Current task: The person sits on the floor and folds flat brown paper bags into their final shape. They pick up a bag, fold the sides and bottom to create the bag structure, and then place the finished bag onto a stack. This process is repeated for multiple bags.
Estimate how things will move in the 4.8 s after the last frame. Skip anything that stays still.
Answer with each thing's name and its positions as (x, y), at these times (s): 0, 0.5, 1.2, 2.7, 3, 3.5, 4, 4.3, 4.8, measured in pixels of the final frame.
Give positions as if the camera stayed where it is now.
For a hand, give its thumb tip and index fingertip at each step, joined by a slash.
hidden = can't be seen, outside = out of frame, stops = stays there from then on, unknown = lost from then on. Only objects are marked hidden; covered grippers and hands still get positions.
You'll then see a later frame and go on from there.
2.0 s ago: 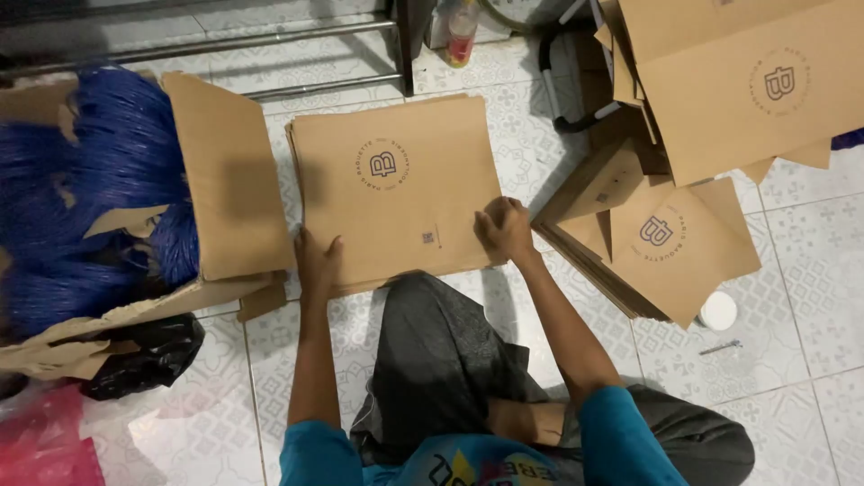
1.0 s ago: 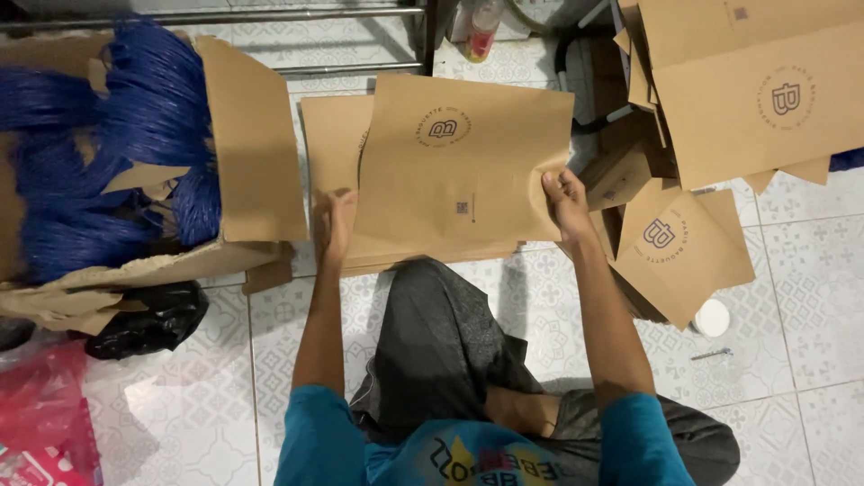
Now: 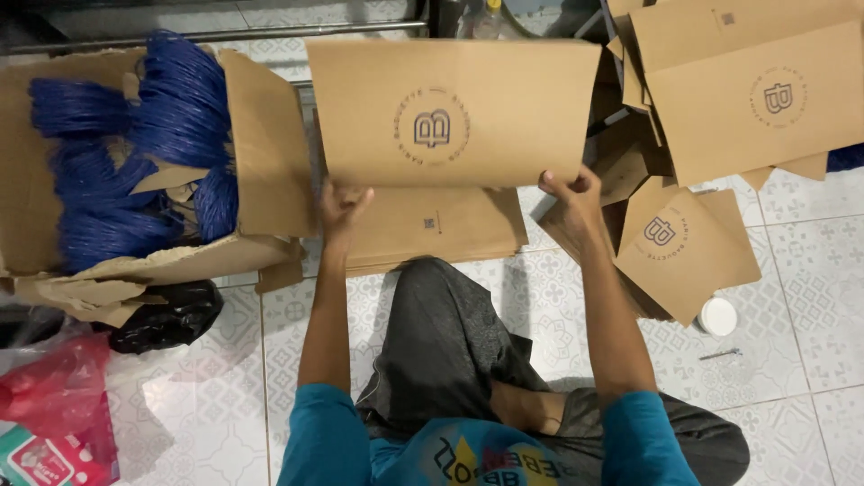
brown paper bag with logo: (452, 116) (431, 159) (434, 165) (440, 291) (437, 316) (425, 336) (607, 293) (590, 303) (607, 362)
left hand: (373, 191)/(353, 177) (373, 213)/(348, 207) (436, 230)/(442, 228) (385, 352)/(384, 351) (361, 365)/(367, 361) (341, 380)/(343, 376) (496, 331)/(494, 312) (687, 364)/(694, 343) (597, 340)/(595, 339)
right hand: (541, 173)/(551, 168) (464, 208)/(477, 171) (453, 233)/(446, 225) (439, 441)/(430, 436) (440, 430)/(424, 415) (500, 305)/(495, 306) (686, 328)/(680, 329) (679, 376)/(672, 368) (700, 406)/(692, 397)

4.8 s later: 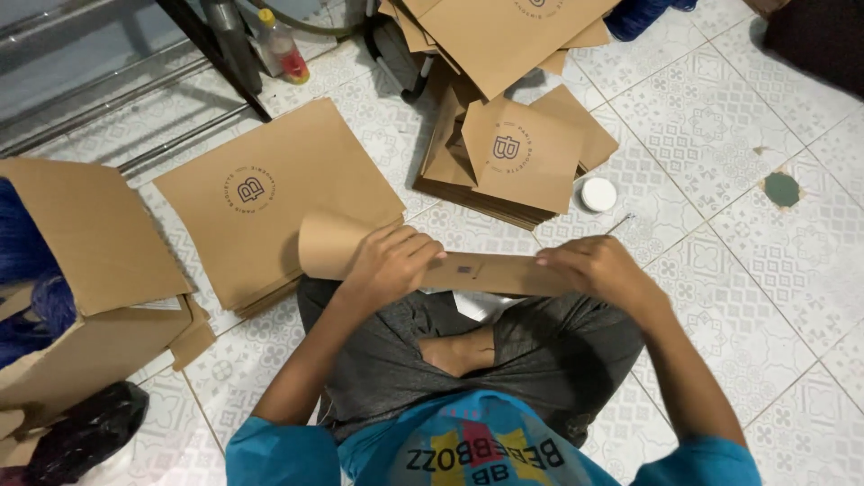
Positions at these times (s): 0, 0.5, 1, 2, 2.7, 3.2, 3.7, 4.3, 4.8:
brown paper bag with logo: (459, 267) (475, 257) (455, 242) (451, 225) (355, 163) (300, 139) (288, 203) (283, 213) (296, 211)
left hand: (439, 253)/(440, 253) (374, 221)/(373, 225) (386, 202)/(395, 202) (380, 252)/(411, 236) (304, 203)/(285, 202) (276, 156)/(254, 132) (306, 200)/(291, 182) (226, 230)/(206, 214) (281, 219)/(270, 198)
right hand: (548, 266)/(540, 262) (595, 264)/(614, 270) (511, 234)/(507, 232) (521, 239)/(515, 206) (426, 172)/(438, 150) (312, 162)/(338, 169) (274, 241)/(272, 250) (310, 181)/(312, 159) (276, 220)/(268, 197)

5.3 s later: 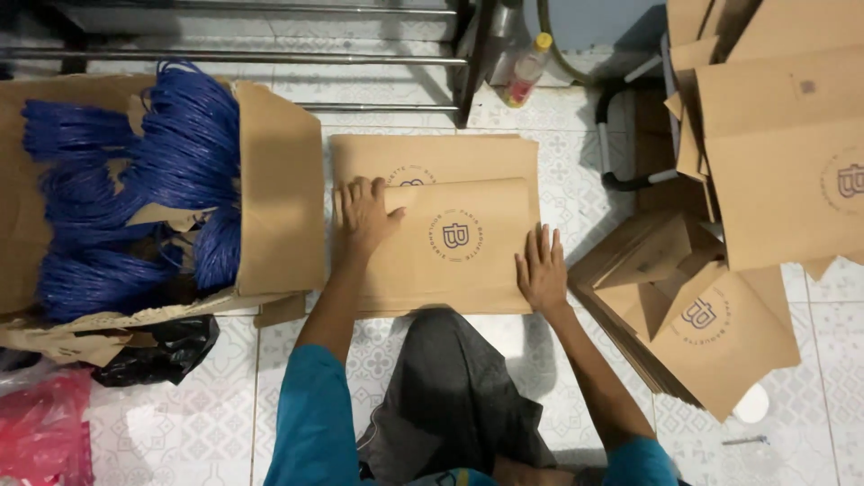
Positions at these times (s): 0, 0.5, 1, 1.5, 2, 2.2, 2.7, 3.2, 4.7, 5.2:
brown paper bag with logo: (440, 239) (498, 274) (715, 391) outside outside outside outside (751, 482) outside outside
left hand: (405, 213)/(380, 183) (495, 292)/(531, 235) outside outside outside outside outside outside outside outside
right hand: (513, 255)/(526, 229) (495, 296)/(564, 260) (837, 449)/(832, 445) outside outside outside outside outside outside outside

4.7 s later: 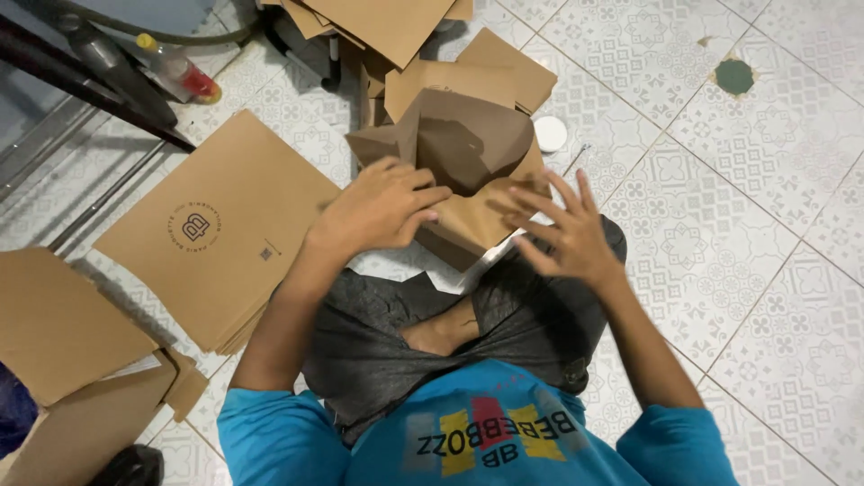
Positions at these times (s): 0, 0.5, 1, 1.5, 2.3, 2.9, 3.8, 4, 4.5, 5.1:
brown paper bag with logo: (459, 173) (453, 164) (447, 163) (429, 205) (398, 230) (407, 227) (483, 176) (495, 180) (524, 201) (518, 216)
left hand: (437, 216)/(444, 200) (443, 224)/(436, 219) (435, 221)/(429, 230) (426, 254)/(420, 228) (463, 198)/(454, 195) (462, 193)/(452, 191) (400, 143)/(411, 149) (449, 185)/(434, 160) (483, 278)/(473, 263) (471, 263)/(470, 238)
right hand: (505, 237)/(508, 221) (441, 229)/(440, 220) (472, 259)/(471, 249) (477, 216)/(503, 169) (467, 213)/(462, 212) (485, 232)/(482, 228) (518, 245)/(499, 205) (515, 247)/(519, 235) (525, 268)/(530, 265) (528, 302)/(561, 291)

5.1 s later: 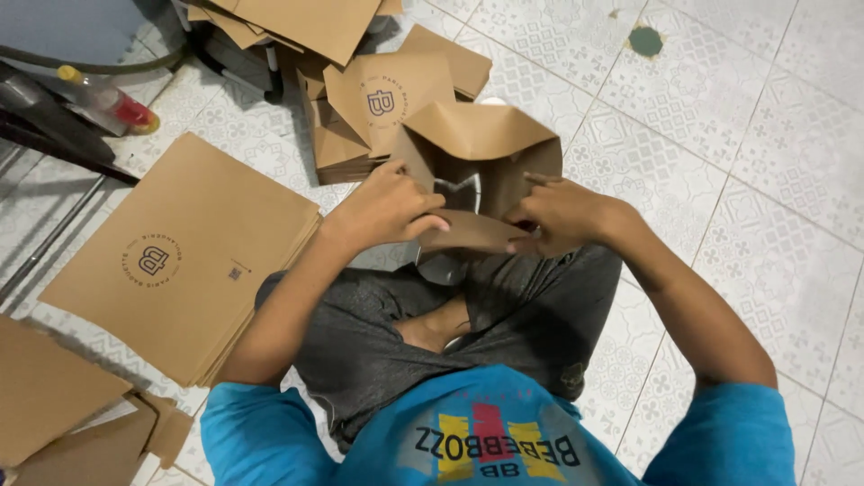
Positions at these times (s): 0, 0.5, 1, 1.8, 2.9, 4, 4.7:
brown paper bag with logo: (479, 178) (458, 168) (449, 166) (446, 164) (457, 153) (468, 151) (506, 142)
left hand: (444, 231)/(438, 210) (454, 249)/(438, 223) (435, 241)/(432, 236) (436, 240)/(428, 240) (399, 189)/(399, 190) (465, 238)/(453, 214) (477, 215)/(476, 211)
right hand: (504, 254)/(532, 240) (489, 232)/(495, 221) (481, 229)/(478, 217) (486, 230)/(477, 224) (426, 230)/(424, 218) (487, 219)/(484, 209) (515, 207)/(525, 204)

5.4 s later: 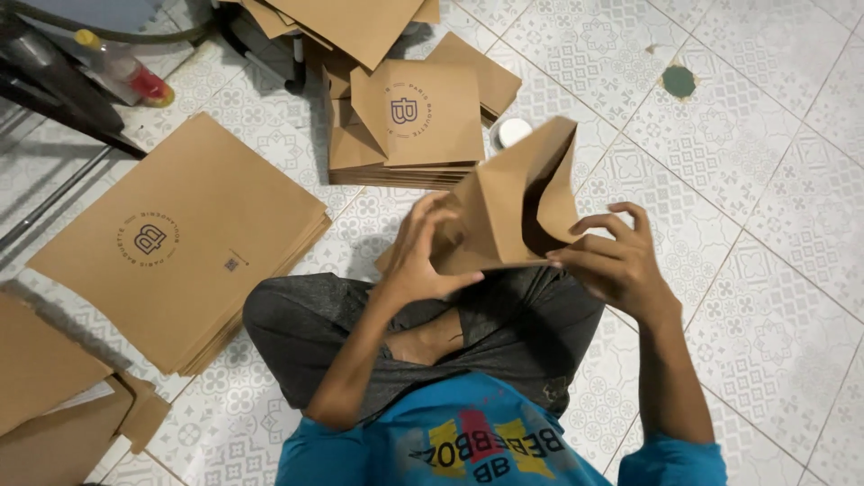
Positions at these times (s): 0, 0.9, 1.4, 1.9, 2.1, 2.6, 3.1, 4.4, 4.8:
brown paper bag with logo: (502, 209) (446, 235) (440, 238) (440, 240) (450, 243) (455, 236) (404, 153) (386, 238) (380, 243)
left hand: (486, 280)/(458, 215) (484, 277)/(491, 218) (484, 278)/(486, 223) (458, 256)/(488, 223) (470, 249)/(492, 244) (461, 241)/(489, 233) (448, 271)/(437, 200) (416, 275)/(431, 201) (418, 281)/(429, 205)
right hand: (557, 259)/(552, 260) (508, 256)/(508, 249) (502, 261)/(499, 252) (496, 263)/(498, 248) (497, 254)/(496, 234) (492, 256)/(491, 252) (522, 154)/(511, 160) (462, 240)/(458, 226) (462, 245)/(458, 232)

